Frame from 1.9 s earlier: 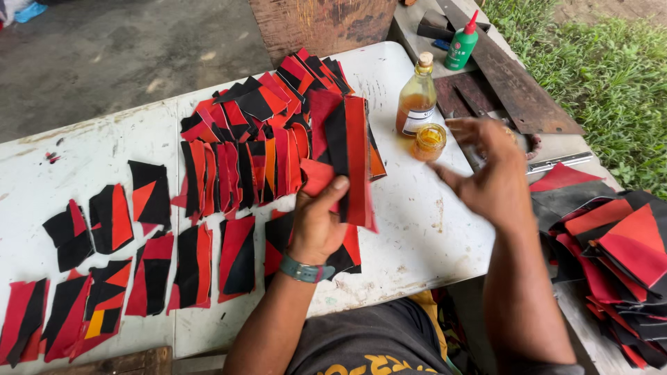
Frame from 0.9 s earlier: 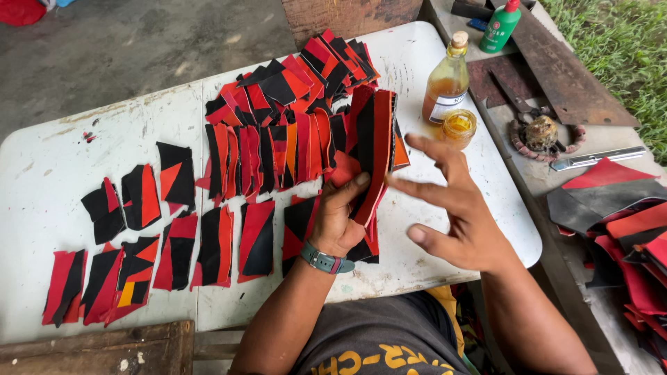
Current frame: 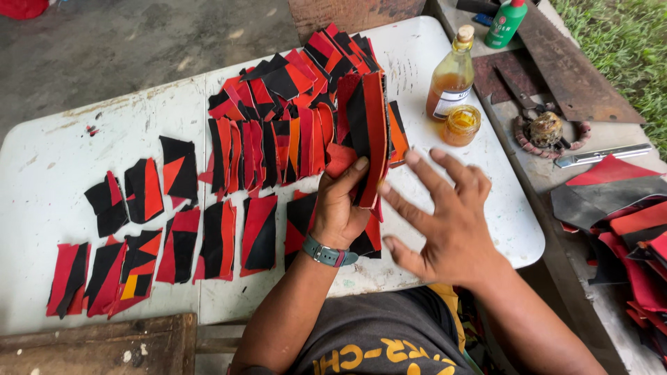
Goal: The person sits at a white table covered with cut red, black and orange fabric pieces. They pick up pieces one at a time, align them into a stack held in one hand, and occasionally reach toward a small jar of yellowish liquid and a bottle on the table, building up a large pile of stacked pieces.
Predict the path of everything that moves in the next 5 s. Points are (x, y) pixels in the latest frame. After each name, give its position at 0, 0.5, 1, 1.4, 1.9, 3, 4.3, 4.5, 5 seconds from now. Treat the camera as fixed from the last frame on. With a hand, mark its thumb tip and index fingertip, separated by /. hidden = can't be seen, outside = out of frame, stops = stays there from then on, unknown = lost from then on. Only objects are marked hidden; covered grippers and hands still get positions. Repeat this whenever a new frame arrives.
red, black and orange striped fabric piece with a coral tab: (364, 135) (362, 135) (349, 134) (364, 131) (366, 132) (361, 133) (354, 133) (350, 132) (355, 138)
left hand: (361, 160)/(366, 150) (357, 163)/(354, 153) (348, 162)/(347, 148) (360, 156)/(363, 146) (363, 159)/(366, 148) (360, 157)/(361, 152) (352, 156)/(352, 148) (350, 159)/(353, 150) (351, 162)/(354, 156)
right hand: (391, 240)/(387, 190) (380, 238)/(379, 187) (469, 144)/(472, 122) (436, 179)/(437, 140) (411, 257)/(385, 208) (408, 244)/(383, 196) (393, 256)/(386, 211) (390, 261)/(382, 219) (390, 226)/(386, 179)

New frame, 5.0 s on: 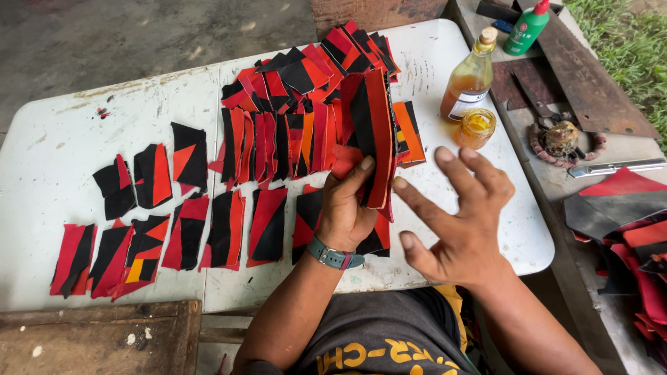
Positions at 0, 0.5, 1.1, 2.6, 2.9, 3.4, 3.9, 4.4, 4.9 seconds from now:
red, black and orange striped fabric piece with a coral tab: (370, 135) (373, 135) (371, 140) (129, 109) (29, 139) (70, 204) (75, 197) (82, 194) (82, 194)
black and orange fabric piece with a red top: (378, 231) (378, 231) (378, 231) (378, 231) (378, 231) (378, 231) (378, 231) (378, 231) (366, 214)
left hand: (365, 159)/(368, 153) (367, 163)/(369, 154) (365, 171)/(370, 161) (159, 136)/(146, 135) (54, 156)/(26, 154) (79, 199)/(55, 207) (84, 198)/(32, 207) (186, 197)/(161, 178) (363, 253)/(364, 234)
right hand: (403, 224)/(402, 178) (404, 243)/(394, 192) (401, 221)/(400, 166) (464, 193)/(474, 157) (450, 196)/(461, 170) (452, 194)/(462, 172) (440, 216)/(448, 186) (408, 203)/(433, 156) (376, 203)/(401, 151)

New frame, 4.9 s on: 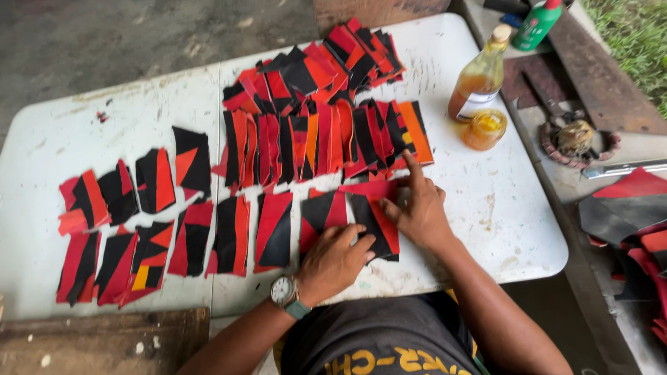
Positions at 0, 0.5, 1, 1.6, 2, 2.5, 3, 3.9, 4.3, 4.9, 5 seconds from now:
black and orange fabric piece with a red top: (374, 219) (377, 217) (390, 160) (401, 133) (412, 126) (412, 126) (412, 126) hidden hidden hidden hidden
wide red fabric piece with a black triangle and black band: (322, 221) (322, 221) (322, 221) (322, 221) (322, 221) (323, 229) (388, 150) (399, 133) (407, 126) stops
left hand: (371, 256)/(371, 237) (368, 217)/(342, 172) (383, 145)/(381, 129) (396, 120)/(388, 98) (329, 174)/(321, 161) (321, 212)/(318, 178) (365, 133)/(367, 113) (383, 119)/(376, 100) (263, 192)/(259, 184) (289, 205)/(275, 187) (290, 204)/(280, 180)
right hand: (382, 205)/(408, 152) (389, 209)/(423, 149) (423, 195)/(446, 147) (430, 190)/(467, 151) (383, 219)/(403, 162) (337, 215)/(325, 157) (423, 199)/(433, 138) (431, 185)/(466, 147) (329, 209)/(333, 157) (316, 217)/(317, 161) (319, 206)/(327, 153)

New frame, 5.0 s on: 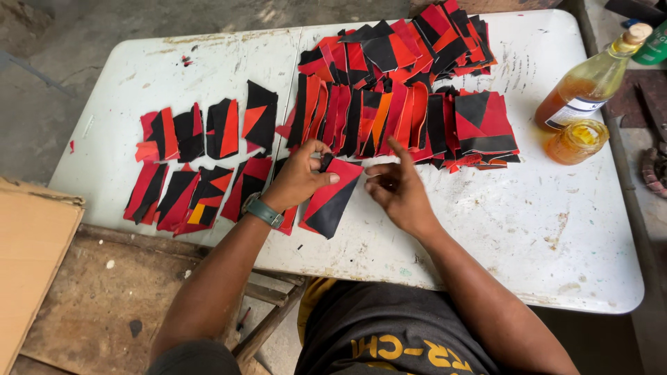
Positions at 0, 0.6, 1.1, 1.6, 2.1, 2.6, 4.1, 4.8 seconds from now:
red fabric piece with a long black triangle: (331, 197) (377, 198) (470, 114) (479, 125) (489, 115) (489, 115) hidden hidden
black fabric piece with an orange-red side stripe: (285, 196) (285, 196) (285, 196) (285, 196) (285, 196) (284, 194) (464, 113) (480, 110)
left hand: (340, 180)/(335, 153) (379, 172)/(381, 151) (481, 89)/(478, 73) (473, 95)/(468, 67) (274, 175)/(272, 160) (287, 186)/(284, 162) (453, 111)/(446, 79) (270, 205)/(250, 193)
right hand: (369, 187)/(389, 136) (400, 181)/(441, 133) (509, 162)/(517, 138) (492, 177)/(534, 150) (389, 207)/(399, 157) (403, 208)/(418, 161) (516, 175)/(533, 147) (424, 237)/(436, 193)

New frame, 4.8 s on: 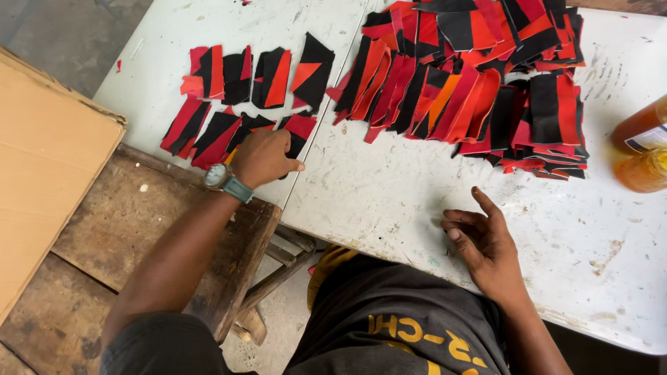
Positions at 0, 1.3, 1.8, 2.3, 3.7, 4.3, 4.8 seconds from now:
crimson fabric piece with a black four-sided patch: (294, 136) (422, 179) (503, 129) (518, 113) (541, 108) stops
black and orange patchwork piece with a yellow patch: (250, 131) (250, 131) (250, 131) (250, 131) (331, 152) (391, 195) (424, 198)
diagonally split black and crimson fabric piece: (216, 139) (216, 139) (216, 139) (216, 139) (299, 152) (355, 184) (351, 161)
left hand: (300, 168)/(283, 152) (413, 161)/(426, 132) (501, 102)/(507, 84) (513, 93)/(512, 66) (327, 177)/(321, 178) (364, 181)/(355, 154) (357, 183)/(357, 159)
right hand: (453, 234)/(475, 192) (447, 178)/(502, 134) (530, 197)/(545, 158) (545, 184)/(564, 159) (419, 200)/(448, 154) (406, 195)/(437, 135) (448, 204)/(458, 136)

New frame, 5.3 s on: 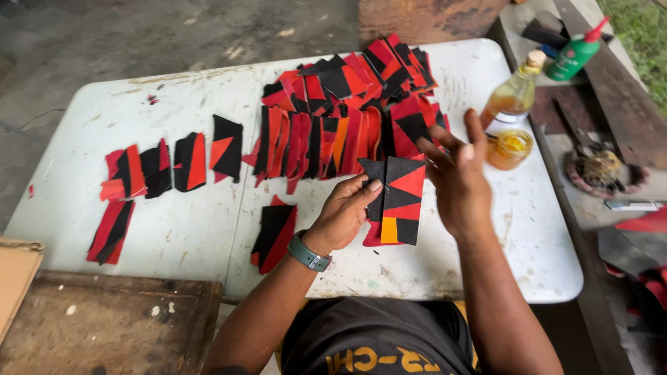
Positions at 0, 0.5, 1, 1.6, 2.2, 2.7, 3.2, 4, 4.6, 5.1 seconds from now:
black and orange patchwork piece with a yellow patch: (396, 201) (389, 214) (374, 192) (358, 197) (400, 135) (402, 127) stops
diagonally split black and crimson fabric piece: (273, 236) (273, 236) (273, 236) (273, 236) (273, 236) (273, 236) (288, 239) (341, 177) (378, 200) (367, 234)
left hand: (378, 185)/(394, 179) (382, 195)/(391, 180) (372, 177)/(374, 162) (366, 186)/(361, 173) (395, 117)/(365, 85) (269, 215)/(241, 219) (293, 236)/(273, 228) (332, 183)/(335, 166) (369, 198)/(369, 189) (359, 235)/(354, 229)
right hand: (464, 145)/(467, 109) (531, 162)/(483, 112) (463, 162)/(411, 144) (589, 149)/(519, 126) (557, 179)/(511, 156) (384, 198)/(359, 193) (342, 208)/(324, 212) (362, 218)/(384, 168) (483, 157)/(405, 129) (559, 137)/(474, 99)

